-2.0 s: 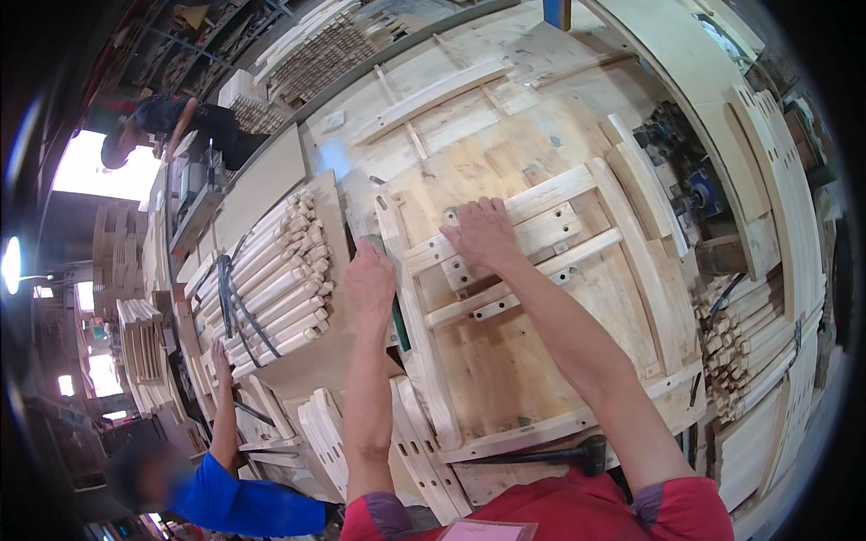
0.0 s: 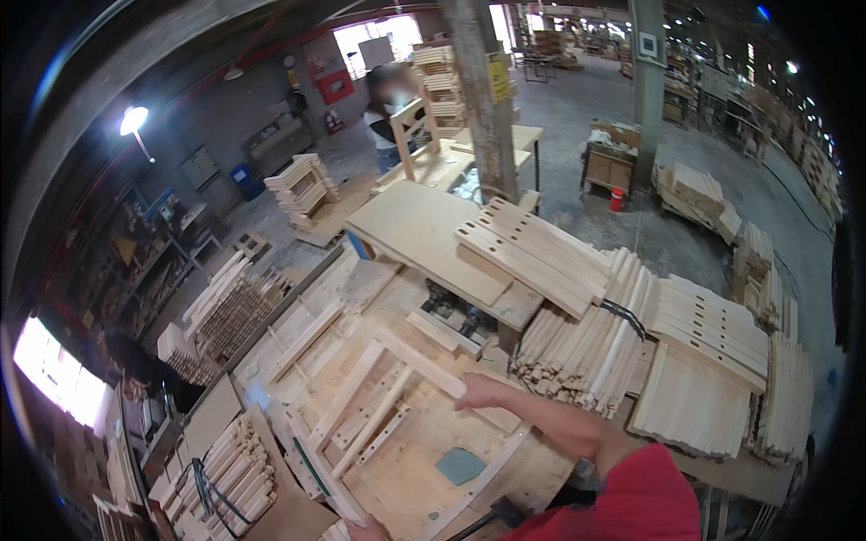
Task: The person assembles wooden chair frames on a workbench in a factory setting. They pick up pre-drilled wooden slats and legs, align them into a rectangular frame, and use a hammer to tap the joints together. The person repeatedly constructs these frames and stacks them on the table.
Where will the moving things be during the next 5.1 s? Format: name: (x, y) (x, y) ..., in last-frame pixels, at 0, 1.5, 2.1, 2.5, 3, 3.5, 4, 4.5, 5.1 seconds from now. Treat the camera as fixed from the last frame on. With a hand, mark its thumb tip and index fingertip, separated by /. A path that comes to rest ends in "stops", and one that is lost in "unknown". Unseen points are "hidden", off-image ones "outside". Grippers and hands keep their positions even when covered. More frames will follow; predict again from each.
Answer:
assembled wooden chair frame: (392, 413) (385, 222) stops
curved slotted wooden chair leg: hidden outside outside (333, 505) (316, 477) (319, 481) (328, 480) (324, 485) (317, 477)
slotted wooden chair leg: (521, 268) (499, 262) (513, 252) (456, 364) (439, 366) (453, 368) stops
thin wooden stretcher rod: hidden hidden hidden hidden hidden hidden hidden (412, 471) (385, 431)
left hand: (371, 512)/(343, 512) outside outside outside (357, 513)/(340, 520) (357, 518)/(341, 525) (355, 509)/(333, 512) (372, 488)/(375, 478) (364, 515)/(337, 508)
right hand: (455, 404)/(456, 389) (520, 289)/(524, 266) (544, 277)/(545, 258) (475, 376)/(473, 378) (462, 388)/(467, 368) (490, 389)/(486, 378) (520, 380)/(519, 377) (361, 490)/(349, 478) (385, 436)/(382, 431)

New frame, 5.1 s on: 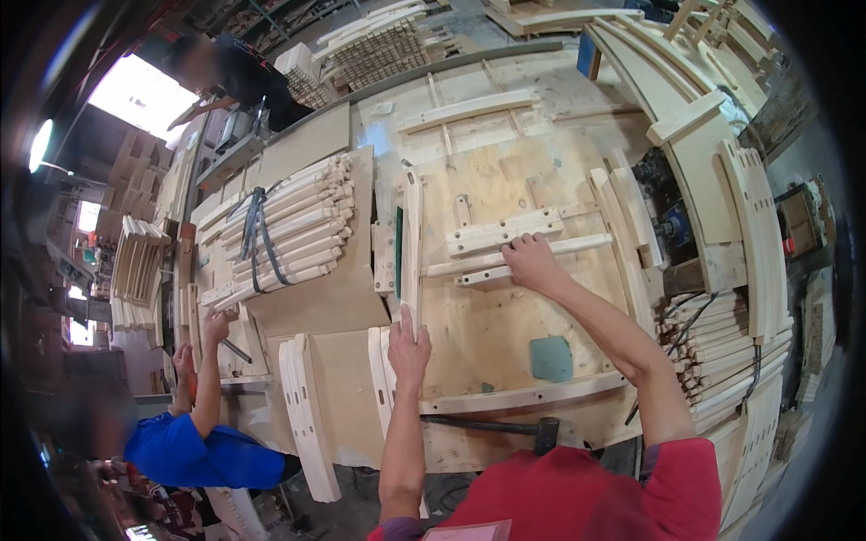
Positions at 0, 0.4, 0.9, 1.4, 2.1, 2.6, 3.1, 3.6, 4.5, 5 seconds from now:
wide wooden rail: (467, 111) (467, 111) (467, 111) (467, 111) (486, 111) (504, 197) (506, 203) stops
left hand: (425, 328)/(403, 303) (428, 326)/(406, 302) (429, 329)/(409, 304) (425, 332)/(404, 311) (430, 340)/(409, 316) (428, 327)/(407, 301) (431, 327)/(411, 303) (472, 264)/(454, 239) (534, 198)/(523, 189) (532, 201)/(520, 189)
right hand: (512, 262)/(511, 255) (448, 277)/(446, 266) (448, 282)/(445, 271) (434, 278)/(424, 258) (499, 119)/(496, 107) (517, 203)/(507, 186) (516, 214)/(516, 195) (608, 265)/(627, 243) (621, 291)/(641, 265) (617, 293)/(637, 266)

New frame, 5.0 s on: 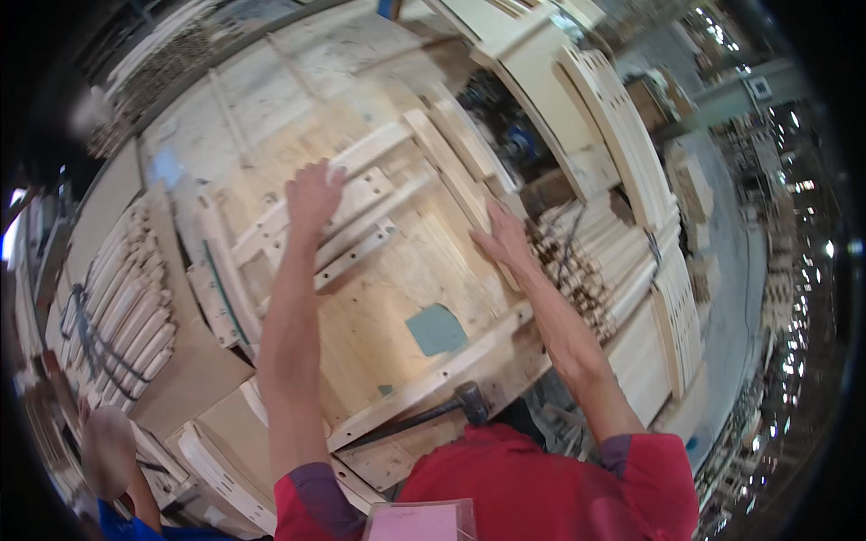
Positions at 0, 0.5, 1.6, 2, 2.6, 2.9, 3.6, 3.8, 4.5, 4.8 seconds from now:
thin wooden stretcher rod: (359, 229) (359, 229) (352, 241) stops
left hand: (345, 172)/(327, 163) (328, 180)/(312, 176) (428, 204)/(414, 192) (427, 204)/(409, 193) (431, 200)/(411, 187) (336, 171)/(318, 170) (321, 181)/(310, 190) stops
right hand: (473, 234)/(486, 197) (476, 241)/(490, 205) (478, 248)/(492, 213) (474, 245)/(487, 212) (474, 247)/(486, 214) (476, 249)/(488, 216) (476, 251)/(490, 227) (472, 253)/(488, 229) stops

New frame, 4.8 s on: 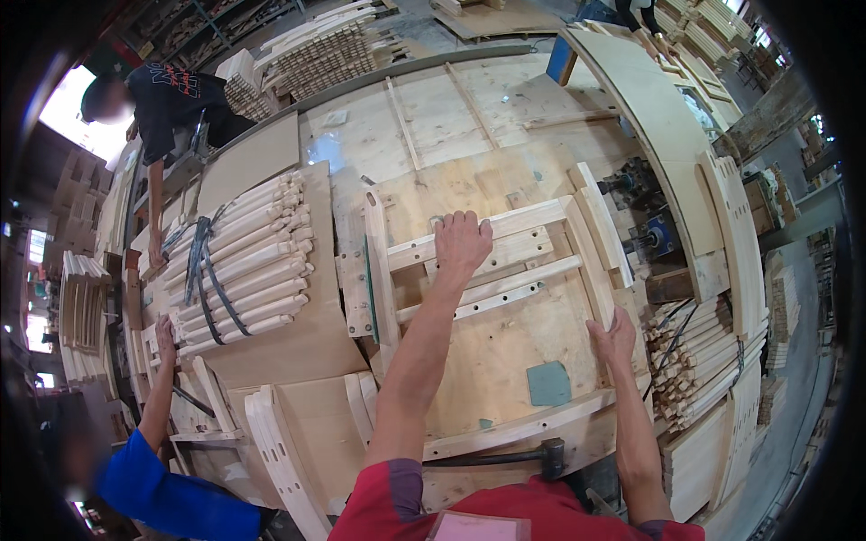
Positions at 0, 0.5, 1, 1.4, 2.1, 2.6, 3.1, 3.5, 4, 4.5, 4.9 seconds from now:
green sandpaper piece: (549, 384) (549, 384) (549, 384) (549, 384) (549, 384) (556, 384) (407, 281) (364, 239) (363, 242) (361, 249) (362, 249)
left hand: (486, 222)/(472, 223) (484, 221)/(470, 224) (463, 226)/(452, 229) (462, 226)/(451, 227) (459, 227)/(448, 229) (548, 373)/(546, 353) (401, 292)/(395, 300) (357, 238)/(349, 243) (363, 243)/(354, 248) (363, 252)/(351, 248) (364, 252)/(355, 250)
right hand: (591, 324)/(608, 305) (592, 320)/(607, 302) (591, 321)/(606, 304) (593, 321)/(608, 305) (592, 322)/(607, 304) (590, 313)/(612, 294) (474, 230)/(481, 210) (445, 236)/(466, 234) stops

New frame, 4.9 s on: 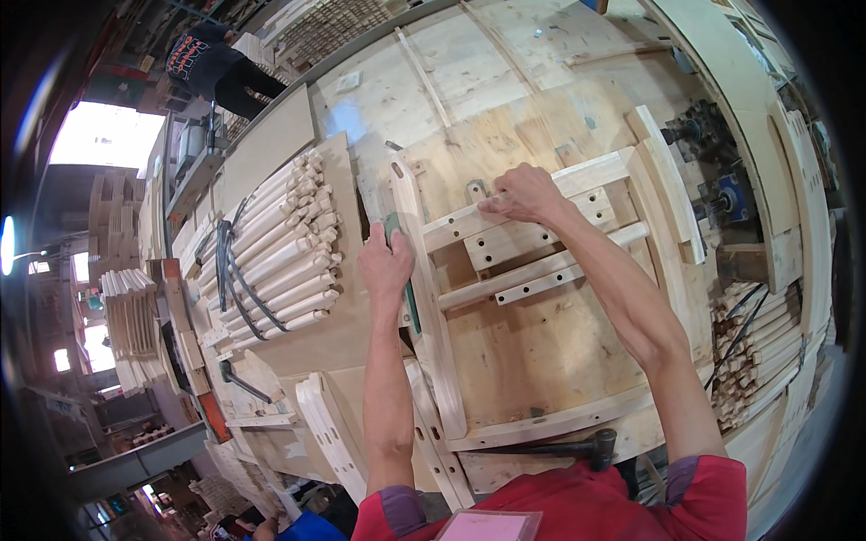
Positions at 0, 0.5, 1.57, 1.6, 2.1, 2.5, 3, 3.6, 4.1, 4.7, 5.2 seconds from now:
green sandpaper piece: (392, 229) (397, 225) (407, 291) (407, 291) (412, 289) (409, 289) (405, 293) (505, 342) (564, 365) stops
curved slotted wooden chair leg: (429, 303) (429, 303) (429, 303) (429, 303) (429, 303) (429, 303) (429, 303) (429, 303) (445, 292) outside outside
slotted wooden chair leg: (663, 241) (663, 241) (663, 241) (663, 241) (663, 241) (663, 241) (663, 241) (657, 246) (709, 260) (741, 44) (742, 61)
thin wooden stretcher rod: (543, 268) (543, 268) (543, 268) (543, 268) (543, 268) (543, 268) (543, 268) (543, 268) (571, 232) outside outside
wide wooden rail: (526, 197) (527, 196) (524, 200) (523, 200) (525, 199) (525, 197) (522, 199) (524, 213) (558, 156) hidden outside
left hand: (396, 231)/(386, 229) (402, 229)/(394, 229) (411, 299)/(404, 290) (410, 299)/(403, 290) (417, 297)/(409, 297) (413, 295)/(407, 295) (409, 297)/(402, 293) (492, 348)/(474, 339) (454, 351)/(427, 331) (428, 299)/(391, 265) (437, 420)/(409, 406)
right hand: (480, 207)/(508, 201) (484, 200)/(511, 193) (478, 203)/(510, 203) (477, 204)/(509, 203) (482, 201)/(510, 196) (479, 202)/(507, 197) (478, 204)/(504, 198) (648, 314)/(679, 283) (696, 321)/(689, 284) (714, 19)/(710, 23) (735, 89)/(747, 77)

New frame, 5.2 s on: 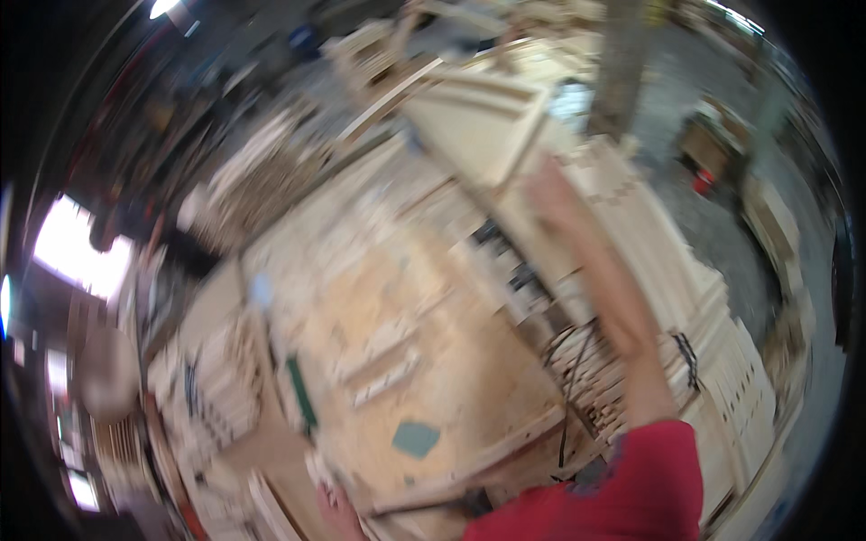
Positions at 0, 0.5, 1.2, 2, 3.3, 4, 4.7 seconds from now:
curved slotted wooden chair leg: (325, 487) (351, 521) (312, 432) (305, 404) (312, 408) (314, 418) hidden
slotted wooden chair leg: (622, 229) (617, 220) (471, 310) (493, 310) outside hidden hidden
left hand: (338, 486)/(319, 478) outside (358, 483)/(344, 470) (347, 427)/(326, 424) (344, 431)/(310, 417) (342, 425)/(303, 414) (457, 392)/(425, 368)
right hand: (521, 172)/(540, 148) (644, 267)/(653, 247) (498, 348)/(507, 317) (513, 356)/(524, 323) unknown

